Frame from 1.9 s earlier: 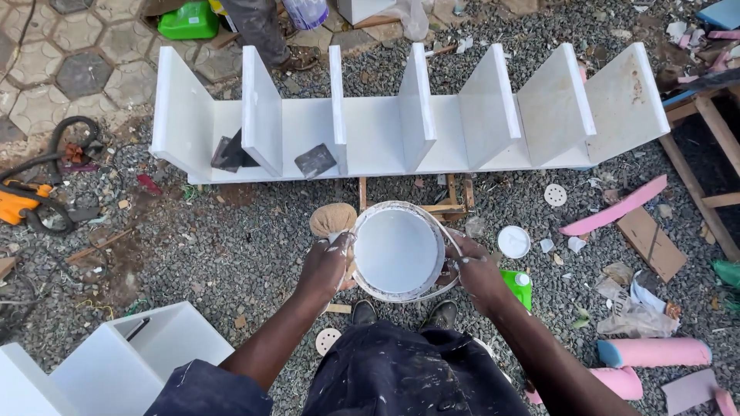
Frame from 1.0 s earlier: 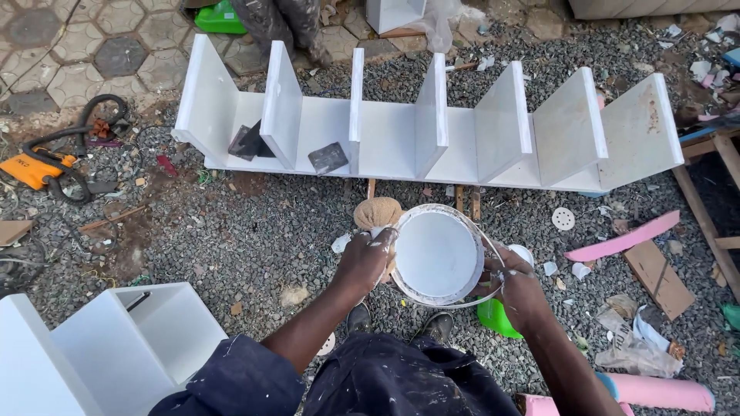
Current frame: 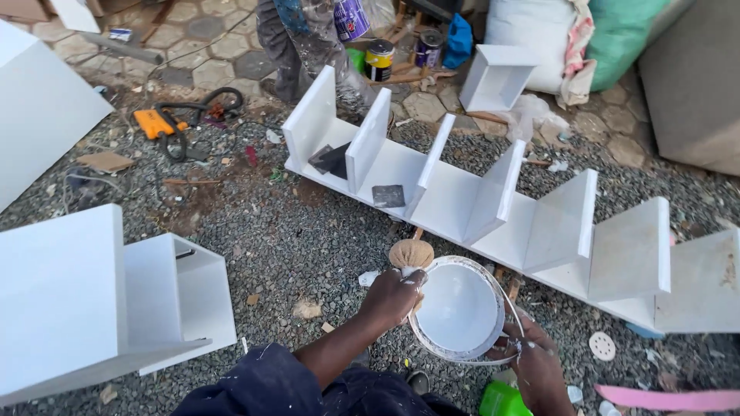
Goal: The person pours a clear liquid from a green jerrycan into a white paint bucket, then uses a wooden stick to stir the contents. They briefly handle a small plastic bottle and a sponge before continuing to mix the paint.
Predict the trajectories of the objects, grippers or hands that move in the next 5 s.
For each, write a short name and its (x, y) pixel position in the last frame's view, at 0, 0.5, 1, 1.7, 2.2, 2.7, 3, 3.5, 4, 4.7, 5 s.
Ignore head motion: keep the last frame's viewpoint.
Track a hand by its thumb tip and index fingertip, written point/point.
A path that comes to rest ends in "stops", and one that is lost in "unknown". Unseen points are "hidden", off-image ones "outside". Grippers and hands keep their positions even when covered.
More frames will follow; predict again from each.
white paint bucket: (456, 307) (477, 321) (452, 318) (278, 228) (235, 150) (201, 52) outside outside (410, 14) (456, 108) (455, 115)
round tan sponge: (410, 255) (424, 282) (384, 293) (207, 216) (183, 147) (148, 27) outside outside outside (463, 90) (466, 90)
left hand: (424, 275)/(417, 303) (440, 299)/(444, 331) (403, 308)/(412, 331) (219, 227)/(229, 243) (203, 169)/(199, 159) (159, 30)/(166, 42) outside outside outside (466, 93)/(454, 96) (468, 90)/(463, 94)
right hand: (513, 325)/(500, 300) (545, 323)/(523, 305) (514, 309)/(492, 290) (302, 202)/(302, 187) (238, 107)/(238, 100) (215, 14)/(214, 18) outside outside (408, 4)/(417, 7) (470, 105)/(471, 107) (487, 121)/(479, 123)

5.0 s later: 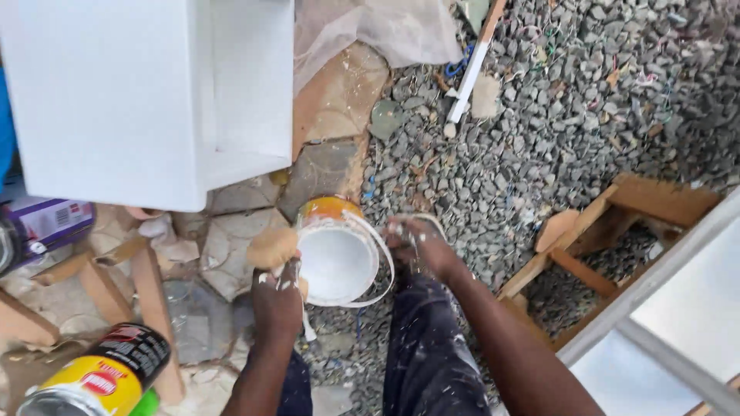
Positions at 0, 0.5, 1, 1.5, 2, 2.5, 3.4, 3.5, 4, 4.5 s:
round tan sponge: (273, 247) (339, 254) (429, 174) (471, 135) (246, 283) (226, 350) (238, 328) (237, 327) (254, 308) (256, 305)
wooden stirring stick: (480, 55) (488, 41) (576, 71) (546, 100) (616, 206) (344, 383) (329, 299) (338, 300) (327, 314) (334, 314)
left hand: (287, 258)/(281, 249) (351, 245)/(335, 228) (417, 186)/(406, 169) (457, 167)/(450, 135) (283, 289)/(282, 276) (248, 357)/(263, 343) (256, 331)/(275, 310) (253, 331)/(269, 307) (267, 314)/(280, 291) (270, 311)/(284, 289)
right hand: (407, 214)/(385, 214) (475, 92)/(474, 99) (461, 157)/(459, 127) (527, 156)/(491, 148) (569, 176)/(575, 178) (330, 337)/(338, 320) (316, 271)/(325, 252) (336, 276)/(346, 266) (315, 296)/(340, 289) (332, 298)/(344, 297)

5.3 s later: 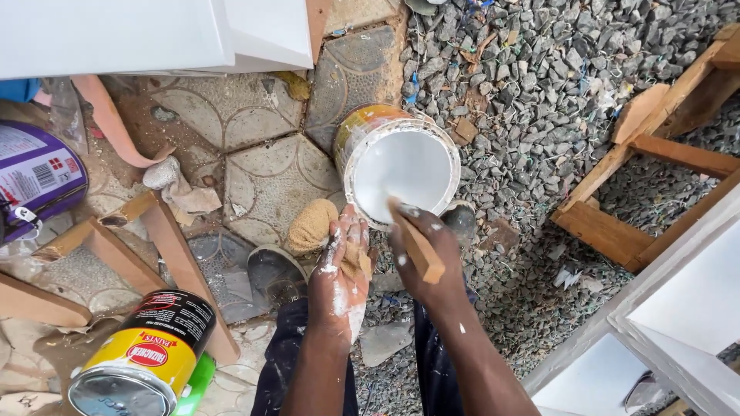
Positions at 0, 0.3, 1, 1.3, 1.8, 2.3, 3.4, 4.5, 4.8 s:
round tan sponge: (312, 226) (315, 229) (319, 226) (324, 227) (328, 225) (330, 224) (320, 228) (324, 223) (324, 222)
wooden stirring stick: (414, 240) (433, 224) (459, 207) (432, 217) (418, 241) (447, 210) (445, 226) (428, 247) (454, 231)
left hand: (332, 227)/(350, 206) (337, 224)/(347, 207) (344, 230)/(350, 204) (351, 232)/(353, 207) (351, 230)/(354, 212) (354, 230)/(361, 221) (343, 231)/(354, 207) (349, 228)/(353, 207) (349, 226)/(354, 205)
right hand: (391, 224)/(391, 206) (410, 206)/(408, 190) (441, 191)/(440, 184) (415, 203)/(416, 196) (397, 230)/(391, 220) (426, 196)/(430, 178) (430, 214)/(440, 198) (413, 238)/(402, 229) (438, 218)/(442, 203)

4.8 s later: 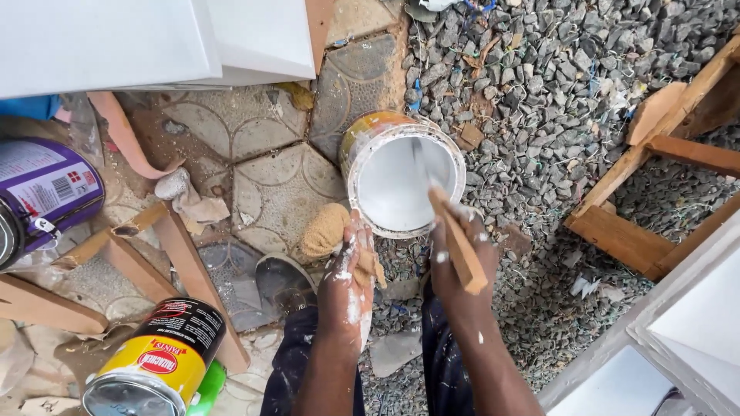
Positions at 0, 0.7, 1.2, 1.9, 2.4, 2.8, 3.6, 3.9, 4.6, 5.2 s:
round tan sponge: (325, 230) (332, 229) (336, 224) (329, 229) (328, 232) (324, 232) (323, 231) (321, 232) (316, 245) (328, 245)
wooden stirring stick: (456, 236) (453, 243) (423, 229) (437, 225) (457, 236) (427, 243) (449, 218) (448, 225) (466, 247) (441, 281)
left hand: (348, 233)/(355, 212) (357, 233)/(362, 212) (365, 226)/(369, 227) (351, 228)/(357, 209) (351, 233)/(360, 208) (347, 232)/(360, 210) (352, 237)/(358, 212) (346, 235)/(358, 211) (347, 250)/(359, 226) (348, 247)/(366, 223)
right hand: (438, 223)/(443, 208) (439, 223)/(439, 222) (401, 215)/(393, 200) (438, 213)/(435, 202) (442, 222)/(442, 211) (406, 230)/(403, 215) (430, 205)/(426, 194) (430, 213)/(425, 201) (446, 245)/(444, 227) (460, 295)/(419, 273)

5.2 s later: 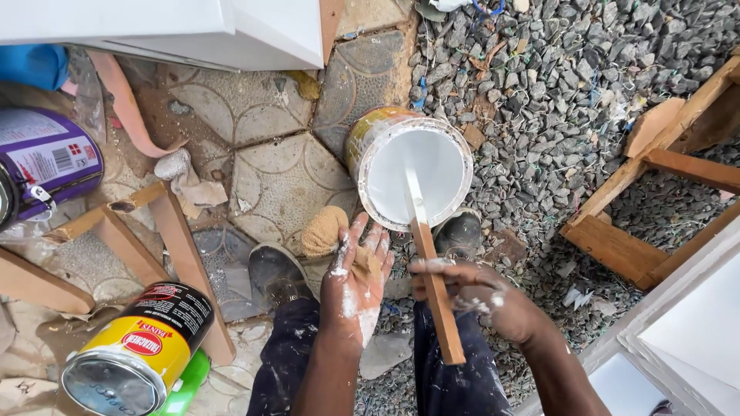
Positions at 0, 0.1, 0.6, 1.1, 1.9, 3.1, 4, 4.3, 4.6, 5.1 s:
round tan sponge: (324, 231) (330, 231) (337, 236) (343, 245) (349, 241) (345, 233) (347, 250) (380, 253) (378, 238) (364, 256)
wooden stirring stick: (434, 272) (438, 254) (448, 268) (438, 228) (442, 237) (476, 257) (514, 267) (500, 246) (519, 280) (567, 196)
left hand: (343, 234)/(363, 214) (355, 237)/(366, 216) (358, 234)/(365, 212) (366, 244)/(370, 224) (370, 240)/(378, 226) (371, 235)/(376, 223) (378, 253)/(374, 232) (409, 258)/(417, 242) (415, 246)/(422, 241) (407, 281)/(411, 265)
right hand: (452, 286)/(413, 263) (443, 279)/(427, 283) (478, 350)/(482, 345) (464, 291)/(465, 271) (483, 279)/(459, 296) (514, 294)/(499, 296) (569, 315)/(565, 301) (544, 292)/(540, 271) (567, 328)/(559, 316) (469, 316)/(469, 235)

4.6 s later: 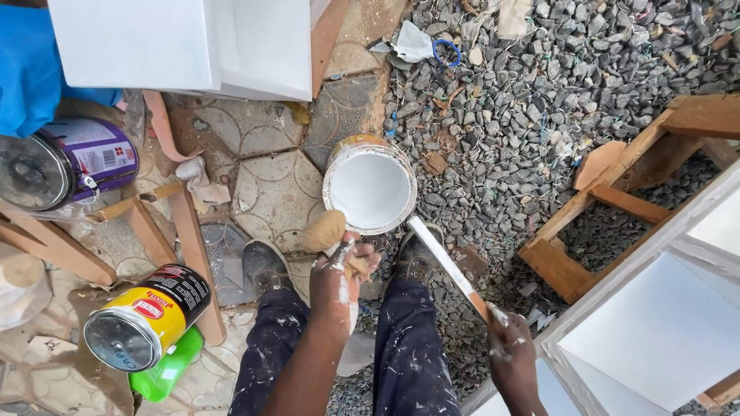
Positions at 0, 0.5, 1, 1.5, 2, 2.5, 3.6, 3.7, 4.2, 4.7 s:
round tan sponge: (324, 230) (315, 244) (95, 202) outside outside outside outside outside (354, 408) outside
wooden stirring stick: (462, 285) (517, 218) stops
blue bag: (32, 72) (32, 72) (32, 72) (32, 72) outside outside outside stops
small plastic bottle of amber liquid with white cap: hidden hidden hidden hidden hidden hidden outside outside (126, 394) outside
left hand: (351, 238)/(358, 236) (343, 265)/(350, 254) (165, 240)/(174, 213) (6, 105)/outside outside outside unknown
right hand: (486, 323)/(485, 315) (369, 284)/(380, 230) (9, 244)/(54, 213) outside outside outside outside outside (366, 331)/(317, 287) outside/(409, 390)

